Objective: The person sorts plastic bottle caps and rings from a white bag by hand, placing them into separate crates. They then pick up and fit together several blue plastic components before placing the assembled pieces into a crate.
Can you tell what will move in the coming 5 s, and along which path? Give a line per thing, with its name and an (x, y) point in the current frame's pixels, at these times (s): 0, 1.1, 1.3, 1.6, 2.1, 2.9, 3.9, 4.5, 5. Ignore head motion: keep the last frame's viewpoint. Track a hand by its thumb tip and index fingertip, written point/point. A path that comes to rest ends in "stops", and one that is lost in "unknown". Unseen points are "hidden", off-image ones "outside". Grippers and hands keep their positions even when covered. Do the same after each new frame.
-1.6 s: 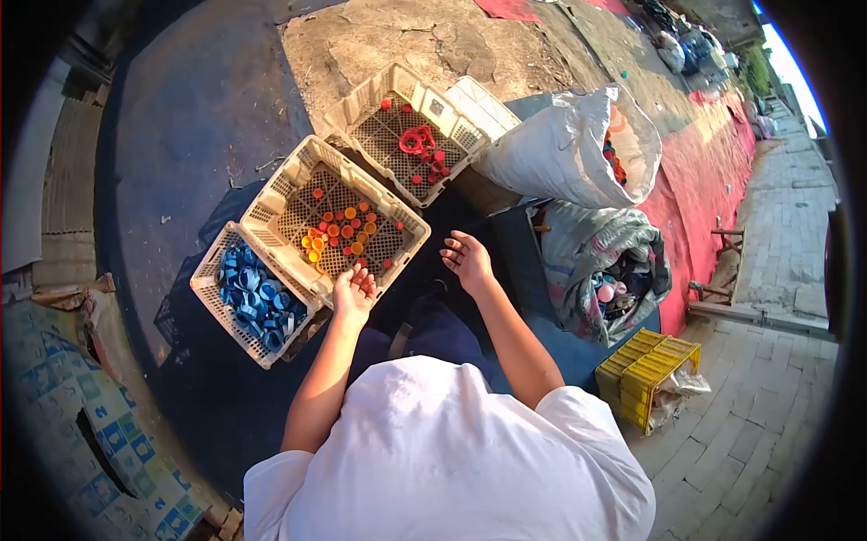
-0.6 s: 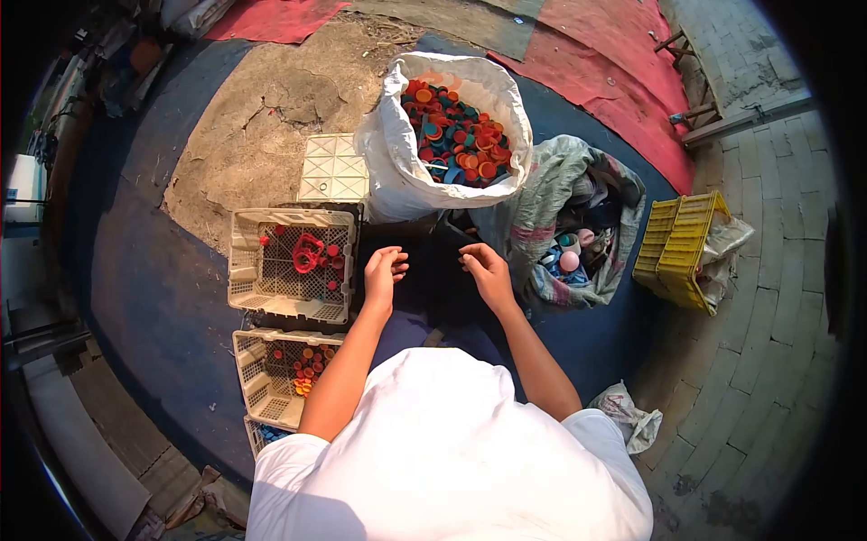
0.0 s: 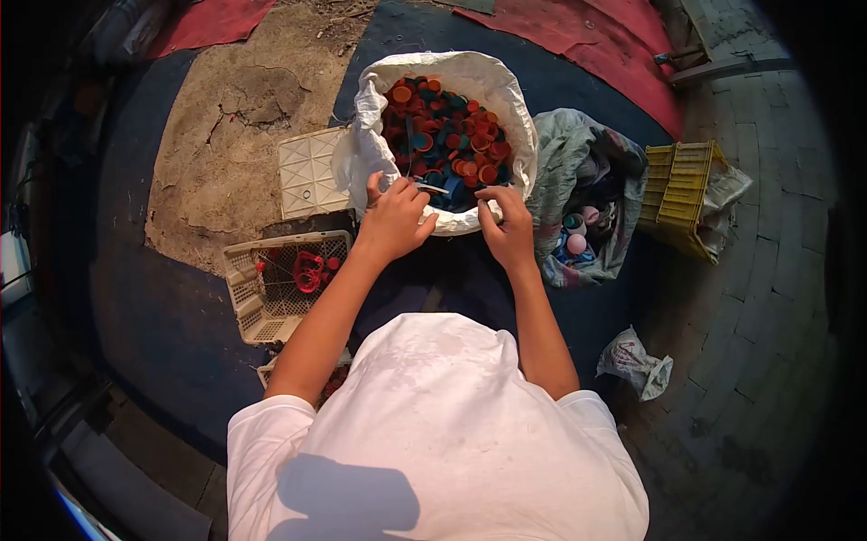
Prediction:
blue plastic ring: hidden hidden hidden hidden (449, 177) (390, 246) (395, 228) (408, 219) (405, 224)
blue plastic cap: hidden hidden hidden hidden hidden hidden (442, 164) (422, 174) (381, 219)
left hand: (433, 216)/(422, 206) (415, 226)/(407, 204) (421, 226)/(412, 203) (423, 226)/(415, 203) (433, 196)/(417, 164) (369, 217)/(391, 226) (371, 212)/(393, 203) (385, 199)/(393, 186) (351, 198)/(383, 192)
right hand: (483, 205)/(482, 195) (461, 189)/(453, 181) (467, 190)/(457, 180) (464, 184)/(461, 179) (463, 174)/(463, 173) (433, 175)/(430, 158) (453, 175)/(458, 161) (444, 195)/(444, 167) (428, 219)/(414, 190)

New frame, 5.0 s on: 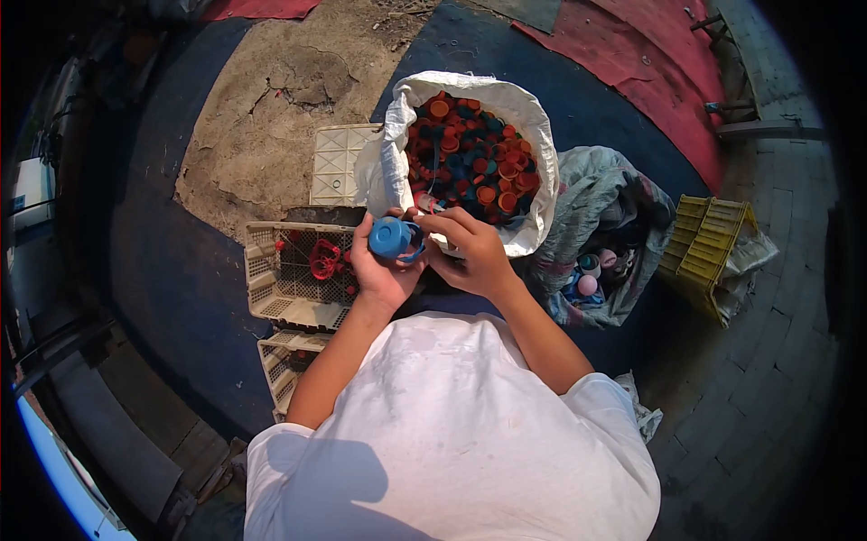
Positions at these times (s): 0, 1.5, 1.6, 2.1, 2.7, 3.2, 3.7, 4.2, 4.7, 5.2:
blue plastic cap: (389, 239) (406, 238) (411, 245) (384, 247) (384, 254) (383, 256) (386, 235) (400, 215) hidden hidden
blue plastic cap with tab: hidden (477, 186) (452, 198) (409, 246) (412, 253) (411, 253) (412, 234) (425, 215) stops
light blue cap with tear strip: hidden hidden hidden hidden hidden hidden (502, 188) (543, 160) (522, 173) (470, 205)
light blue cap with curved strap: hidden hidden hidden hidden hidden hidden hidden (475, 169) (414, 207) (385, 198)
left hand: (364, 214)/(395, 214) (382, 212)/(412, 203) (389, 213)/(422, 206) (367, 225)/(402, 207) (371, 234)/(399, 219) (370, 235)/(396, 218) (370, 215)/(398, 199) (388, 194)/(414, 182) (381, 184)/(410, 168) (366, 200)/(398, 175)
right hand: (430, 250)/(420, 222) (477, 208)/(486, 188) (462, 226)/(467, 199) (434, 269)/(427, 238) (514, 225)/(515, 224) (506, 218)/(509, 220) (518, 174)/(512, 184) (546, 177)/(539, 169) (514, 186)/(501, 172) (484, 196)/(465, 195)

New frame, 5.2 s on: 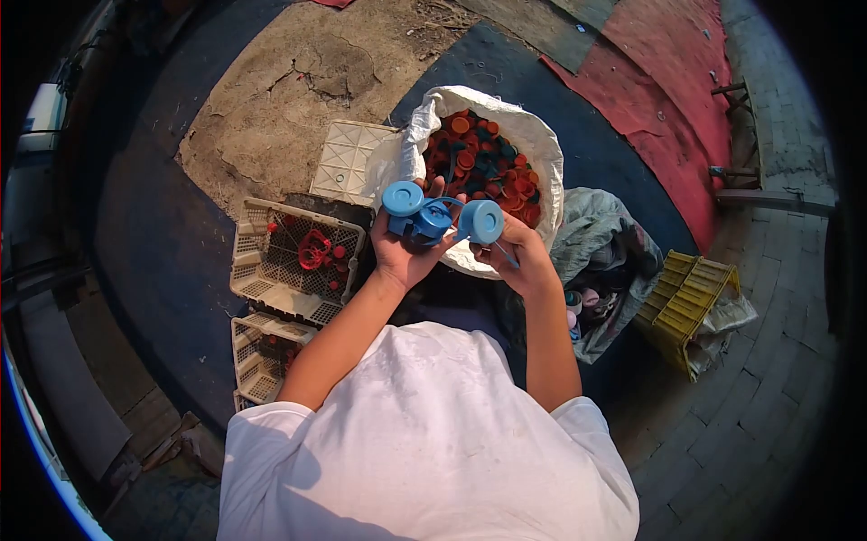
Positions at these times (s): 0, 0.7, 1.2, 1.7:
light blue cap with tear strip: (481, 222) (457, 251) (441, 232) (448, 233)
light blue cap with curved strap: (402, 199) (423, 195) (427, 188) (440, 178)
left hand: (384, 197)/(419, 179) (397, 194)/(432, 177) (400, 192)/(437, 174) (395, 191)/(424, 166)
right hand: (495, 216)/(478, 212) (473, 230)/(469, 242) (459, 225)/(466, 179) (463, 212)/(459, 163)

